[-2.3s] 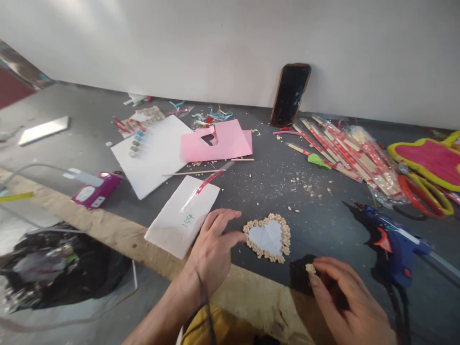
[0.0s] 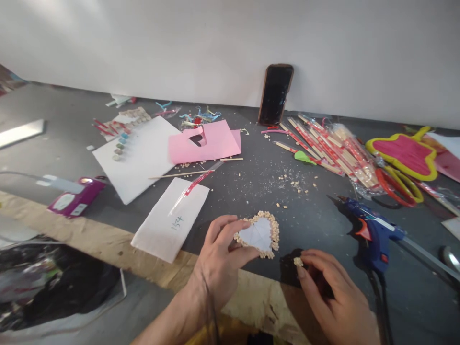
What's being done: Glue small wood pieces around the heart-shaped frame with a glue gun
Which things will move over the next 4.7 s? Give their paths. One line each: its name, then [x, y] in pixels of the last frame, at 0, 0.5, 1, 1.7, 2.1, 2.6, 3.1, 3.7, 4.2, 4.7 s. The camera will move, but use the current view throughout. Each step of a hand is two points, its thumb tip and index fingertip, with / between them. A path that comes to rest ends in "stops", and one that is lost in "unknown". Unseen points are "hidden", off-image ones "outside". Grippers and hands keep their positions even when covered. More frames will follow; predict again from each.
small wooden flower piece: [298, 262] [282, 263] [280, 253] [277, 238] [273, 230] [270, 226] [291, 240] [283, 258] stops
left hand: [235, 243]/[259, 254] [202, 229]/[218, 231] [202, 231]/[219, 234] [204, 229]/[220, 233] [204, 228]/[219, 232] [204, 229]/[219, 231] [204, 225]/[220, 232] [204, 231]/[220, 234] [218, 242]/[229, 240] [220, 243]/[230, 242]
right hand: [304, 270]/[301, 262] [288, 270]/[283, 262] [285, 259]/[283, 251] [283, 244]/[280, 238] [280, 237]/[276, 229] [273, 233]/[269, 224] [296, 249]/[293, 239] [289, 265]/[288, 254] [286, 262]/[284, 254] [286, 263]/[285, 256]

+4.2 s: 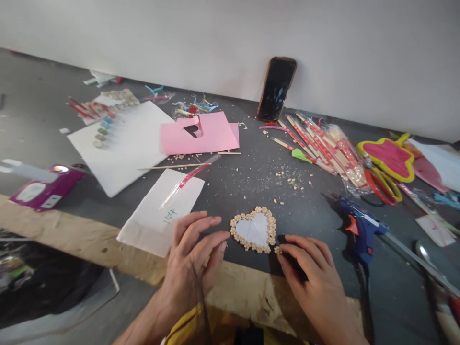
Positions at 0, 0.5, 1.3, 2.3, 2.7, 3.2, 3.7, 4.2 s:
right hand: [283, 256]/[281, 248] [282, 257]/[282, 250] [281, 253]/[281, 248] [280, 252]/[279, 247] [279, 253]/[279, 249] [281, 252]/[279, 249] [285, 254]/[281, 242] [277, 257]/[269, 240]

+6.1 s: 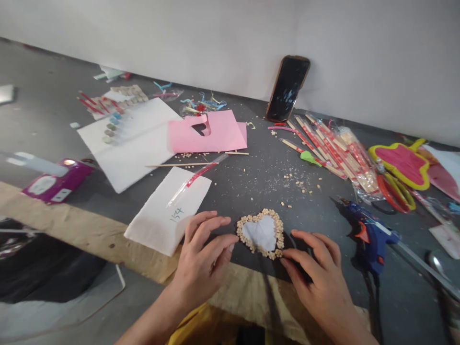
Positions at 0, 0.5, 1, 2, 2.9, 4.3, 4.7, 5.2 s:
left hand: [224, 239]/[236, 240] [224, 238]/[237, 240] [225, 239]/[237, 240] [224, 238]/[237, 239] [225, 238]/[236, 240] [243, 251]/[252, 238] stops
right hand: [287, 256]/[285, 254] [287, 254]/[284, 253] [298, 254]/[290, 246] [294, 255]/[286, 247] [295, 254]/[288, 247] [270, 255]/[268, 248] [271, 254]/[267, 249] [272, 255]/[269, 252]

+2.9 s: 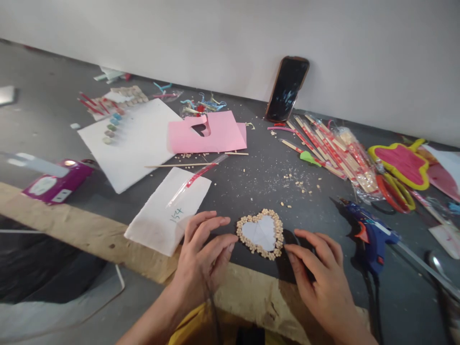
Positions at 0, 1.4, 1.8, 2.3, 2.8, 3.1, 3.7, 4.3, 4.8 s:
left hand: [225, 239]/[236, 240] [243, 251]/[251, 238] [243, 251]/[251, 239] [243, 250]/[253, 239] [242, 250]/[252, 240] [241, 251]/[253, 241] [241, 252]/[251, 242] [252, 256]/[262, 246] [264, 257]/[271, 245]
right hand: [295, 254]/[288, 248] [270, 256]/[268, 248] [270, 255]/[267, 249] [271, 256]/[269, 252] [271, 255]/[268, 251] [271, 254]/[267, 251] [271, 255]/[268, 246] [287, 260]/[286, 252] [289, 260]/[288, 253]

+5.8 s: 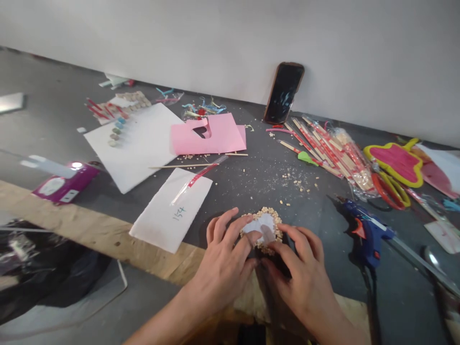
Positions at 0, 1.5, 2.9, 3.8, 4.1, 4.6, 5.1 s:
small wooden flower piece: hidden [298, 250] [274, 254] [296, 249] [299, 251] [282, 242] [278, 241]
left hand: [250, 249]/[259, 235] [256, 245]/[265, 235] [236, 245]/[247, 237] [237, 247]/[248, 241] stops
right hand: [271, 253]/[269, 245] [303, 254]/[303, 248] [283, 251]/[276, 250] [296, 251]/[294, 244] [305, 256]/[306, 246] [286, 245]/[286, 240] [287, 254]/[289, 247]

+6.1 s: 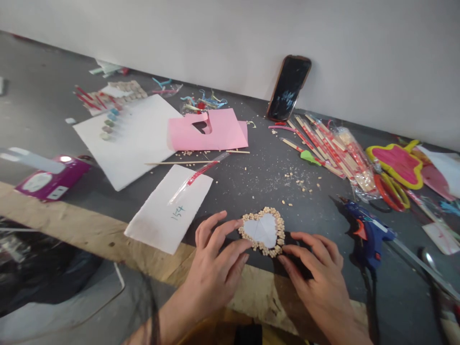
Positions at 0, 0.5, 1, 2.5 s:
right hand: [285, 254]/[285, 250] [286, 251]/[285, 247] [284, 251]/[281, 248] [299, 248]/[289, 242]

